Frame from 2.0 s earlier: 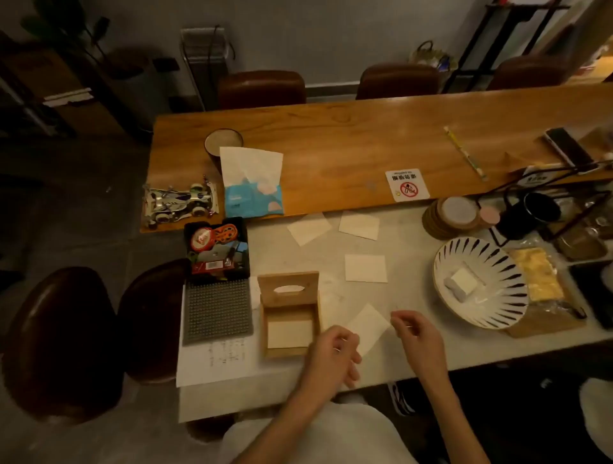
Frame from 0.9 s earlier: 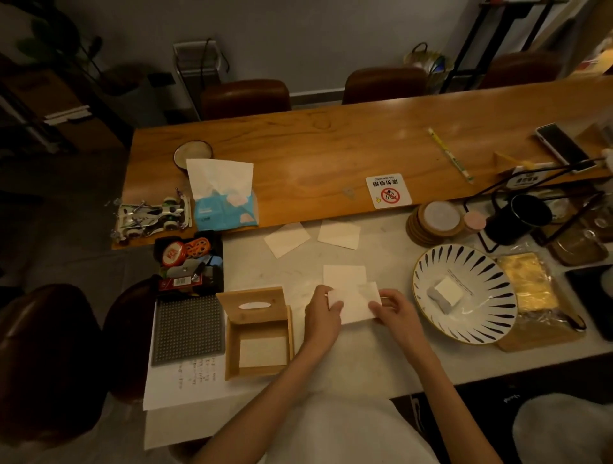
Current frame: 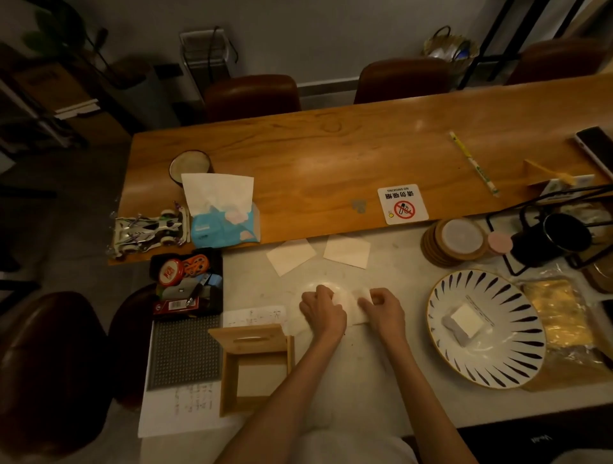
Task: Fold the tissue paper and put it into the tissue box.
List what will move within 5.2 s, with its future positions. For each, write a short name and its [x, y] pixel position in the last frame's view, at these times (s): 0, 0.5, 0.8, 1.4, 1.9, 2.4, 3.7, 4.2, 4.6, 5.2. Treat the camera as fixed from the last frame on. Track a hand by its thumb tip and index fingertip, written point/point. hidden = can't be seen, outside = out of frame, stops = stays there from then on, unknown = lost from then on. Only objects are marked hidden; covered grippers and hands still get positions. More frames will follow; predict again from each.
folded white tissue: [352, 306] [347, 249] [349, 252] [294, 255] [323, 261] [371, 328] [362, 332] [365, 330] [369, 342] [362, 351]
left hand: [333, 307]/[332, 295] [332, 248]/[329, 240] [336, 257]/[329, 243] [285, 266]/[274, 264] [314, 271]/[307, 263] [353, 333]/[353, 316] [352, 329]/[356, 308] [347, 330]/[357, 323] [323, 353]/[330, 334] [228, 366]/[227, 339]
right hand: [361, 299]/[366, 296] [356, 250]/[364, 246] [361, 254]/[366, 248] [308, 249]/[312, 245] [328, 272]/[330, 253] [383, 332]/[382, 311] [375, 342]/[386, 303] [376, 331]/[372, 315] [369, 344]/[365, 336] [362, 354]/[359, 335]

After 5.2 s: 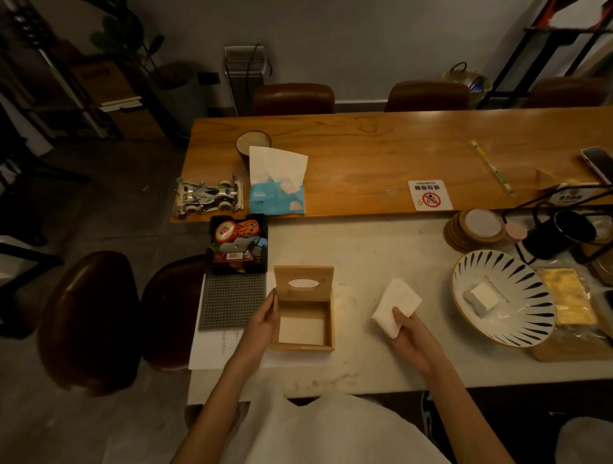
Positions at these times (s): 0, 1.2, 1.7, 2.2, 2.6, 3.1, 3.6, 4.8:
folded white tissue: [396, 306] hidden hidden [288, 331] [303, 330] stops
left hand: [280, 307]/[278, 287] [277, 314]/[278, 286] [276, 314]/[277, 286] [276, 311]/[269, 290] [280, 321]/[290, 305] [280, 322]/[284, 314] [282, 326]/[284, 314] [298, 333]/[292, 302]

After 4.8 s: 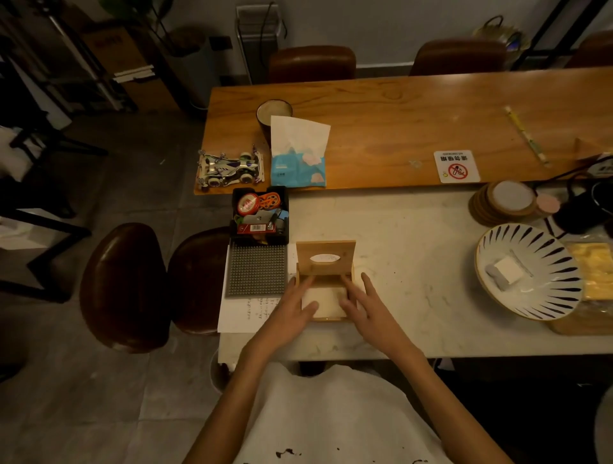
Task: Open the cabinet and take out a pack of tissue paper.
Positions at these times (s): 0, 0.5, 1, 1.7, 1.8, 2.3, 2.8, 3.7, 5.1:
white cabinet door: hidden hidden hidden [331, 341] [331, 341] [331, 341] [331, 341] [313, 401] [258, 396]
left hand: [320, 302]/[314, 273] [294, 284]/[305, 271] [298, 330]/[290, 304] [306, 348]/[296, 321] [305, 346]/[296, 321] [304, 364]/[293, 335] [316, 360]/[295, 342] outside/[338, 452] [274, 379]/[259, 371]
right hand: [342, 297]/[344, 274] [377, 273]/[356, 269] [360, 326]/[365, 306] [357, 337]/[363, 314] [360, 337]/[362, 317] [359, 356]/[360, 342] [402, 378]/[405, 365] outside [289, 300]/[288, 295]

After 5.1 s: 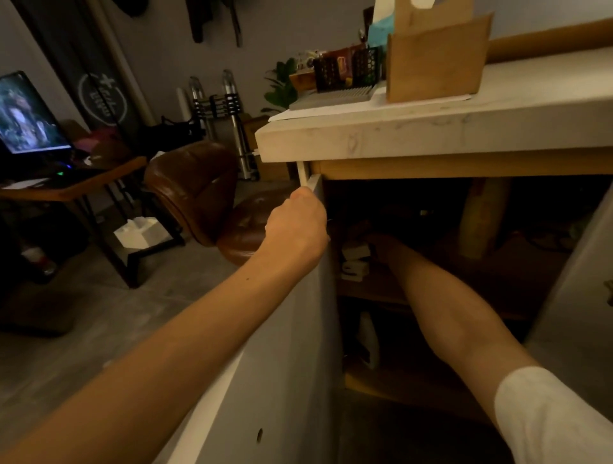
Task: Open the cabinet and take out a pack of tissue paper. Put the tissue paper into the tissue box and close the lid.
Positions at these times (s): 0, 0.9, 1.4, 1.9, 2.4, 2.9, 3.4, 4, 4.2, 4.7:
white cabinet door: [283, 364] [367, 361] [414, 295] [402, 287] [402, 287] [402, 287] [402, 287] hidden hidden hidden
thick stack of white tissues: hidden [518, 298] outside [582, 286] [509, 178] outside [421, 20] [400, 73] stops
left hand: [322, 230]/[303, 208] [386, 371]/[392, 395] [597, 273]/[557, 263] [484, 218]/[483, 235] [423, 196]/[425, 217] outside/[403, 6] [381, 26]/[386, 13] [387, 77]/[371, 75] [381, 72]/[378, 65] [376, 71]/[382, 68]
right hand: [362, 237]/[360, 244] [516, 303]/[518, 275] outside [588, 286]/[602, 235] [498, 163]/[514, 165] outside/[456, 7] [450, 19]/[454, 24] [411, 75]/[441, 63] [425, 72]/[453, 61] [431, 77]/[438, 66]

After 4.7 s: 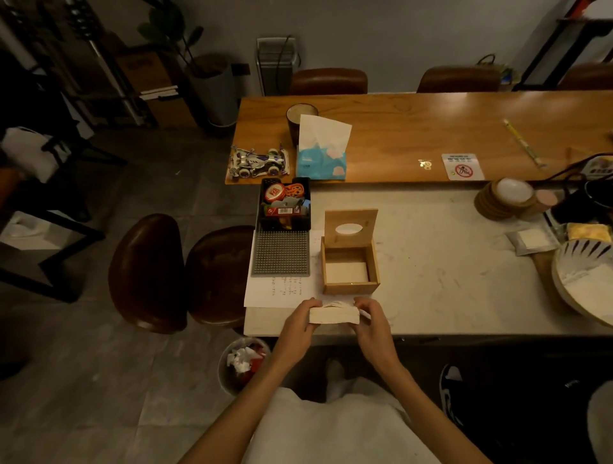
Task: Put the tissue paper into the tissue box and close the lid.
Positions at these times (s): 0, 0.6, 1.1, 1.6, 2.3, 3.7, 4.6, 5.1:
thick stack of white tissues: [334, 314] [350, 316] [354, 300] [383, 264] [350, 268] [342, 272] [350, 271] [348, 271]
left hand: [321, 318]/[323, 303] [341, 301]/[340, 293] [347, 284]/[349, 275] [320, 266]/[318, 256] [326, 279]/[322, 264] [324, 279]/[322, 265] [331, 280]/[331, 267] [327, 283]/[326, 270]
right hand: [349, 320]/[353, 304] [357, 316]/[350, 290] [354, 306]/[351, 282] [386, 271]/[375, 256] [349, 269]/[331, 255] [348, 267]/[342, 257] [368, 277]/[363, 259] [371, 278]/[366, 266]

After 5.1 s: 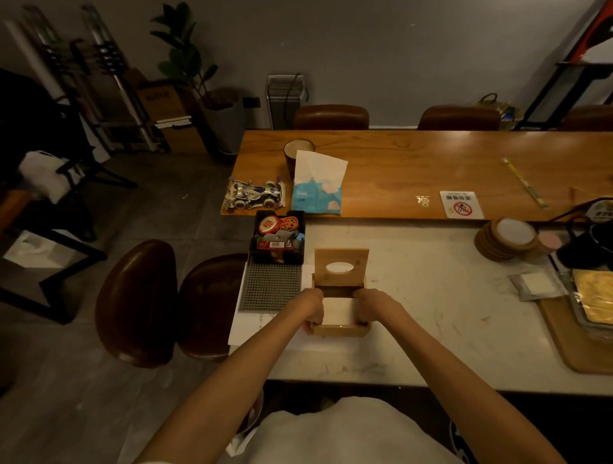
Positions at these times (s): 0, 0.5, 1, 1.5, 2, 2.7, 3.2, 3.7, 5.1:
left hand: [316, 323]/[317, 308] [315, 320]/[318, 303] [314, 320]/[319, 305] [308, 292]/[315, 285] [308, 257]/[311, 282] [318, 308]/[315, 283] [319, 307]/[314, 289] [319, 306]/[303, 280] [331, 301]/[332, 302]
right hand: [362, 320]/[358, 305] [361, 315]/[360, 302] [361, 313]/[361, 305] [368, 298]/[368, 286] [386, 261]/[382, 280] [360, 298]/[366, 275] [333, 293]/[337, 300] [347, 299]/[346, 303] [355, 314]/[356, 315]

